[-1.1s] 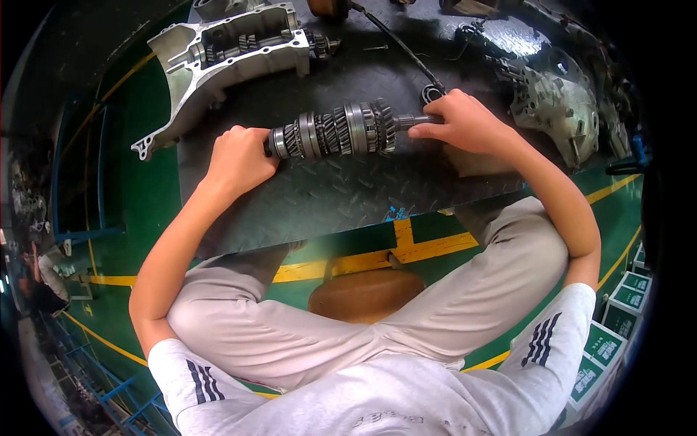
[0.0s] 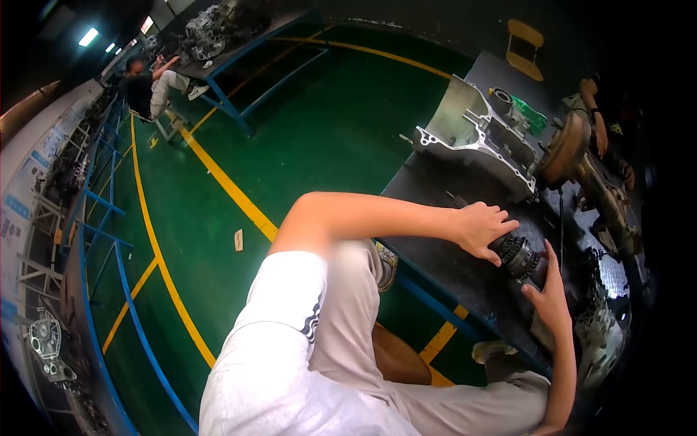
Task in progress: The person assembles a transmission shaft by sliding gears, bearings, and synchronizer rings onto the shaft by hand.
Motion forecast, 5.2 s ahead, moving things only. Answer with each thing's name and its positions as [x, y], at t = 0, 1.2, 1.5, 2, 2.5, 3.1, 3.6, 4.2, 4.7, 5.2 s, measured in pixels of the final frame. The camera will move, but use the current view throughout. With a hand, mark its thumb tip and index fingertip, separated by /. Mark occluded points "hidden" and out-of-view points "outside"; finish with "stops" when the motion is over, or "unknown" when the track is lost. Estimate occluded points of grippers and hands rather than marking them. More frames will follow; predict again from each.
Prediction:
steel transmission shaft with gears: [512, 252] [517, 264] [514, 266] [512, 265] [513, 262] [512, 262] [514, 263] [510, 260] [507, 261] [502, 256]
left hand: [493, 265]/[510, 226] [495, 275]/[525, 243] [496, 277]/[524, 244] [492, 269]/[516, 243] [490, 268]/[514, 244] [492, 266]/[515, 243] [493, 267]/[515, 243] [493, 269]/[518, 246] [486, 262]/[512, 241] [480, 255]/[504, 235]
right hand: [526, 289]/[545, 245] [506, 284]/[528, 249] [505, 285]/[527, 248] [512, 286]/[533, 241] [514, 286]/[527, 253] [518, 286]/[528, 264] [520, 290]/[529, 270] [513, 282]/[519, 266] [512, 284]/[518, 271] [520, 290]/[523, 277]

